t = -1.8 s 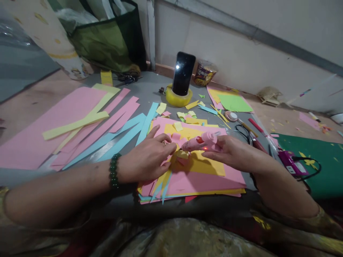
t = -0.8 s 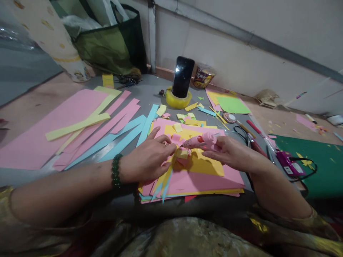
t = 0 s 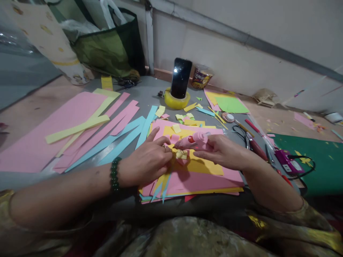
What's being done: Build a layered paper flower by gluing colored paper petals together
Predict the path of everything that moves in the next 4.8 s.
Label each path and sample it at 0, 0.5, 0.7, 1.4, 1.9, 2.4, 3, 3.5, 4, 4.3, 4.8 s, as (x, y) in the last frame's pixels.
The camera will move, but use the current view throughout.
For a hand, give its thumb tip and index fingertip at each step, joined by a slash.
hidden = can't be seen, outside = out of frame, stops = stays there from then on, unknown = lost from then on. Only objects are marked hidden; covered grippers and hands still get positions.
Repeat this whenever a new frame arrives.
pink hot glue gun: (195, 141) (196, 141) (200, 139) (258, 132) (243, 138) stops
folded yellow paper petal: (176, 128) (176, 128) (176, 128) (176, 128) (176, 128) (176, 128) (184, 124) (182, 144) (181, 148) stops
right hand: (190, 152)/(208, 156) (192, 151)/(211, 155) (192, 151)/(210, 155) (244, 134)/(249, 142) (233, 143)/(243, 152) (198, 136)/(194, 136) (188, 126)/(179, 125) (182, 140)/(181, 141) (182, 144)/(179, 146) stops

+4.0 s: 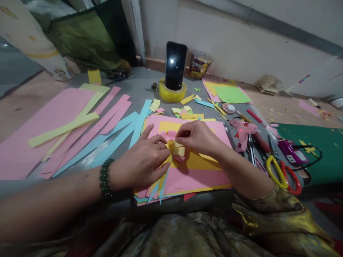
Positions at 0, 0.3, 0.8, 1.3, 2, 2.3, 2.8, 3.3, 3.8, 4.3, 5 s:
left hand: (169, 160)/(160, 166) (168, 161)/(161, 167) (163, 157)/(166, 161) (164, 157)/(169, 158) (165, 156)/(169, 158) (160, 156)/(172, 153) (158, 157)/(173, 148) (158, 156)/(174, 149) (157, 155)/(176, 147) (157, 154)/(176, 145) (157, 153)/(172, 147)
right hand: (180, 140)/(176, 143) (180, 140)/(176, 144) (181, 140)/(177, 144) (180, 139)/(176, 143) (177, 139)/(176, 143) (185, 131)/(181, 133) (187, 143)/(174, 139) (185, 142)/(175, 139) (186, 142)/(174, 139) (187, 139)/(176, 140) (176, 148)/(175, 152)

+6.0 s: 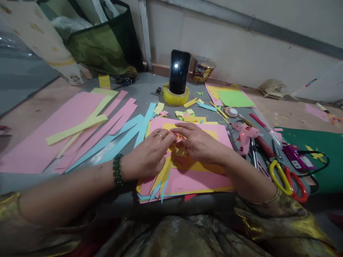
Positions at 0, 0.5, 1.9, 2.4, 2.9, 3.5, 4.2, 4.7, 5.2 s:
pink hot glue gun: (245, 133) (245, 133) (245, 133) (245, 133) (245, 133) (261, 128) (213, 153) (211, 147) hidden
pink and yellow paper flower: (178, 148) (178, 148) (177, 150) (180, 153) stops
left hand: (159, 155)/(175, 148) (157, 151)/(172, 147) (165, 135)/(170, 113) (165, 150)/(182, 141) (165, 156)/(177, 154) (165, 155)/(177, 153) (165, 156)/(180, 152) stops
right hand: (178, 146)/(174, 147) (183, 135)/(182, 136) (178, 138)/(177, 128) (188, 140)/(185, 134) (264, 137)/(262, 147) (249, 136)/(257, 145) (208, 166)/(215, 171) (205, 162)/(216, 167) unknown

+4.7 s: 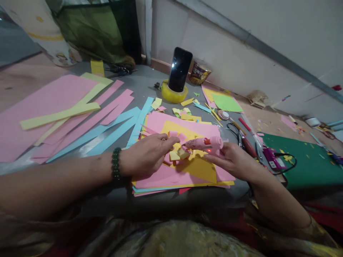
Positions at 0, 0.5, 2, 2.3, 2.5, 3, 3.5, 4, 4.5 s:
pink hot glue gun: (207, 144) hidden hidden hidden hidden hidden (244, 130) (236, 133) (236, 133)
left hand: (161, 152)/(176, 148) (161, 152)/(176, 148) (162, 153)/(179, 143) (161, 154)/(177, 145) (161, 153)/(179, 143) (160, 153)/(178, 140) (159, 152)/(177, 142) stops

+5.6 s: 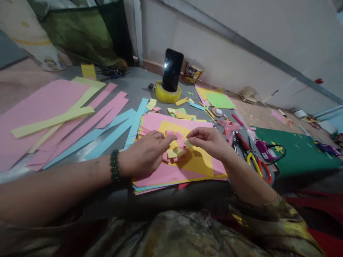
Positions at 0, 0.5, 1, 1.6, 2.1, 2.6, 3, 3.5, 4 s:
folded yellow paper petal: (189, 143) (177, 144) (178, 146) (177, 145) (179, 147) (178, 146) (178, 146) (178, 145) hidden
right hand: (187, 141)/(187, 140) (181, 142)/(180, 144) (180, 142)/(180, 146) (180, 141)/(179, 146) (192, 142)/(179, 147) (188, 144)/(179, 148) (184, 146)/(180, 151) (185, 145)/(180, 151) (188, 144)/(180, 150)

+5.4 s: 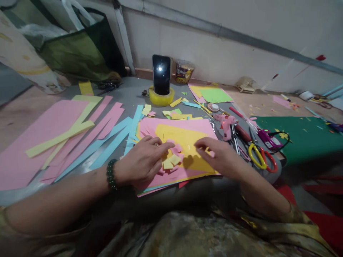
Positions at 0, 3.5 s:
left hand: (161, 157)/(173, 146) (158, 156)/(166, 155)

